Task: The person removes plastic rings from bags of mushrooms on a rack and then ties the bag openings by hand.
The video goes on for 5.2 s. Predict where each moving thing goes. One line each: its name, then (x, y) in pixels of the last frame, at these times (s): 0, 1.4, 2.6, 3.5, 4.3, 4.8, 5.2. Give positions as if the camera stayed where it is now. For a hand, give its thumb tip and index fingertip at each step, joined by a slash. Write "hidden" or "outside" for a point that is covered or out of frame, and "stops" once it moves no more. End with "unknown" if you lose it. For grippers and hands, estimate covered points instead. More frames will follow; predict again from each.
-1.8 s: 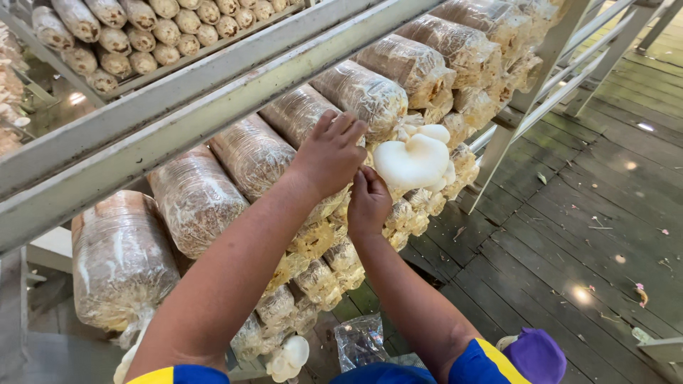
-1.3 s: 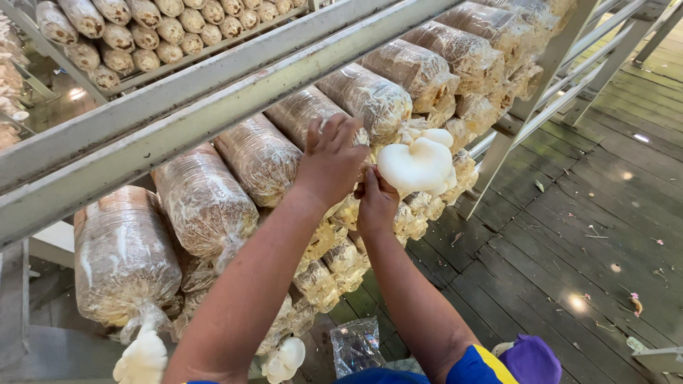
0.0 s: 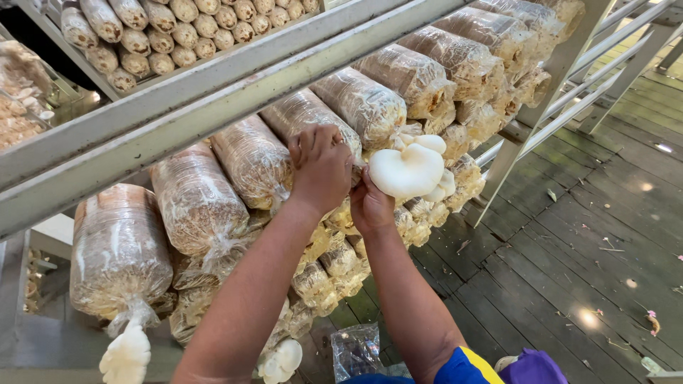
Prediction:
plastic-wrapped mushroom bag: (307, 124) (317, 123) (326, 123) (315, 128) stops
left hand: (352, 160)/(343, 160) (347, 159)/(345, 156) (341, 170)/(338, 169) (333, 170)/(336, 172) (328, 176)/(334, 183) (346, 175)/(341, 173) (340, 171)/(334, 170)
right hand: (367, 167)/(369, 158) (358, 155)/(358, 159) (365, 153)/(369, 157) (356, 151)/(348, 155) (349, 162)/(355, 158) stops

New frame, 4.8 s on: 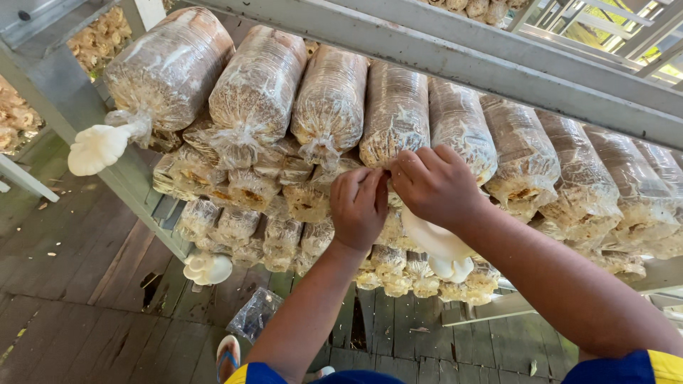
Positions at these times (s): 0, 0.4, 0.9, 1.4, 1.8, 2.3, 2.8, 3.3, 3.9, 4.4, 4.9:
left hand: (384, 176)/(382, 170) (383, 168)/(379, 162) (385, 166)/(381, 163) (390, 166)/(390, 164) (406, 165)/(405, 163) (411, 169)/(411, 166) (409, 160)/(406, 162) (400, 161)/(397, 165) (409, 164)/(403, 163) (395, 181)/(386, 182) (377, 184)/(378, 181)
right hand: (397, 165)/(403, 173) (397, 165)/(407, 174) (394, 166)/(405, 173) (406, 170)/(413, 167) (417, 166)/(415, 168) (418, 172)/(414, 172) (421, 170)/(419, 173) (420, 176)/(428, 178) (412, 174)/(414, 181) (403, 175)/(413, 183) (383, 196)/(387, 189)

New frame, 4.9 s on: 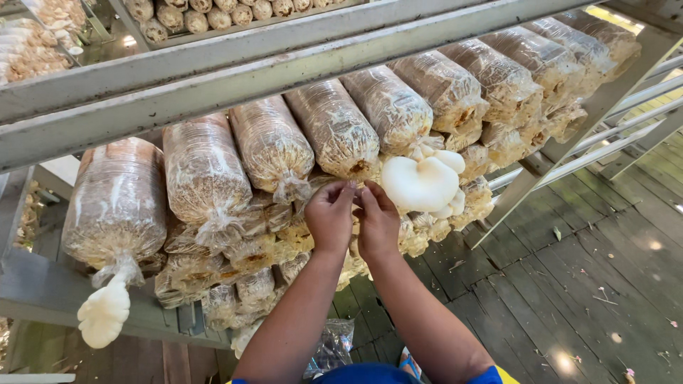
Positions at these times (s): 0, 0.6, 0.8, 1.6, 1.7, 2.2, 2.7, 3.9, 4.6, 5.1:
plastic-wrapped mushroom bag: (333, 128) (332, 126) (333, 127) (333, 124) (333, 125) (332, 125) (332, 126) (341, 125) (335, 115) (334, 114)
left hand: (354, 186)/(354, 184) (357, 180)/(359, 178) (356, 184)/(359, 182) (351, 183)/(350, 186) (354, 183)/(353, 187) (352, 181)/(352, 190) (345, 183)/(348, 197) (344, 182)/(346, 189) (345, 184)/(338, 188) (340, 181)/(337, 190)
right hand: (364, 192)/(364, 184) (365, 175)/(363, 175) (368, 175)/(362, 172) (372, 179)/(373, 178) (368, 179)/(368, 179) (372, 180)/(374, 177) (363, 183)/(360, 190) (369, 188)/(379, 202) (347, 163)/(361, 162) (349, 163)/(364, 158)

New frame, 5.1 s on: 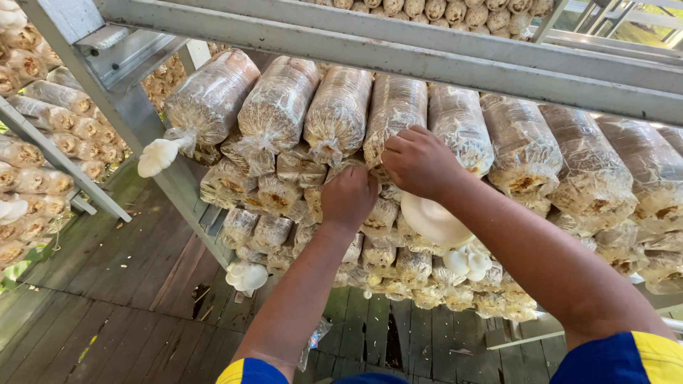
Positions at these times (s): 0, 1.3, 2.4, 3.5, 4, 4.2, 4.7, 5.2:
plastic-wrapped mushroom bag: (395, 115) (397, 118) (398, 116) (394, 129) stops
left hand: (370, 176)/(364, 182) (377, 168)/(373, 171) (392, 159)/(388, 159) (382, 187)/(391, 183) (375, 193)/(383, 189) (378, 193)/(385, 184) (376, 193)/(379, 191) (376, 185)/(366, 197)
right hand: (383, 160)/(398, 165) (407, 168)/(414, 169) (411, 173)/(422, 174) (393, 184)/(390, 186) (400, 189)/(400, 193) (396, 188)/(403, 188) (390, 187)/(383, 193) (394, 193)/(384, 200)

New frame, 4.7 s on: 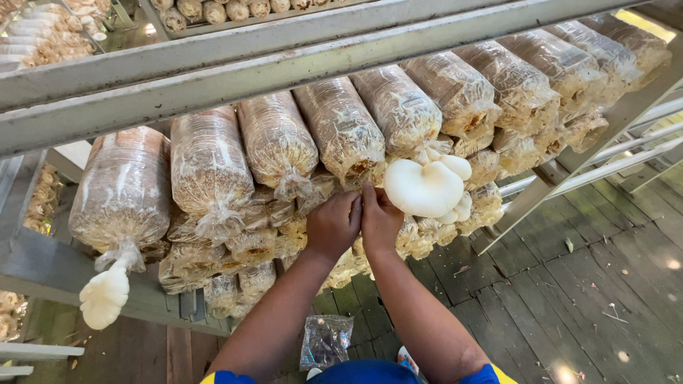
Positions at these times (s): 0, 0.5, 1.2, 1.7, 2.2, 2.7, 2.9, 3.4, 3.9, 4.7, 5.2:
left hand: (359, 199)/(360, 197) (354, 192)/(350, 207) (355, 199)/(356, 209) (307, 236)/(311, 231) (291, 183)/(285, 174) (279, 170)/(283, 172) (274, 171)/(283, 174) (273, 172)/(284, 174) (275, 171)/(284, 172) (265, 176)/(261, 162) (273, 181)/(285, 184)
right hand: (367, 187)/(363, 194) (371, 189)/(365, 201) (368, 192)/(364, 205) (344, 234)/(340, 238) (305, 182)/(307, 176) (313, 173)/(310, 172) (316, 173)/(311, 172) (318, 172)/(312, 174) (319, 171)/(313, 173) (315, 178)/(319, 172) (317, 178)/(317, 173)

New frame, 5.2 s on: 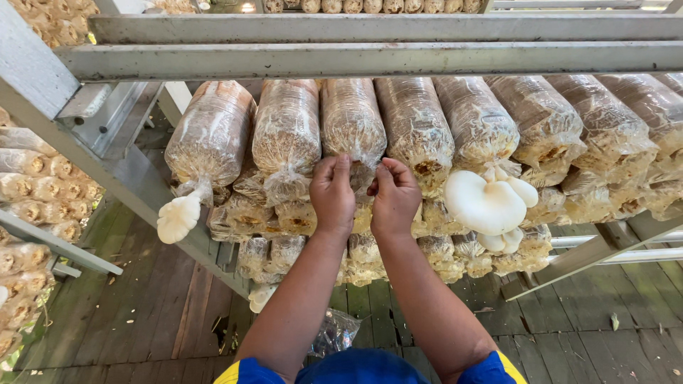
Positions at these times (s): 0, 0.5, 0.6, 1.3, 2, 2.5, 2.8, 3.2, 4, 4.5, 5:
left hand: (345, 157)/(353, 163) (342, 156)/(349, 161) (342, 156)/(348, 162) (345, 151)/(351, 159) (344, 159)/(348, 157) (347, 155)/(351, 154) (351, 154)/(356, 150) (353, 150)/(350, 157) (350, 178)/(346, 181) (360, 176)/(362, 184) (361, 175)/(366, 185)
right hand: (381, 167)/(382, 162) (383, 170)/(381, 163) (382, 172)/(379, 164) (379, 164)/(376, 160) (380, 160)/(376, 157) (380, 158)/(374, 152) (378, 159)/(373, 154) (379, 155)/(375, 158) (370, 176)/(369, 182) (372, 175)/(364, 186) (365, 173)/(364, 194)

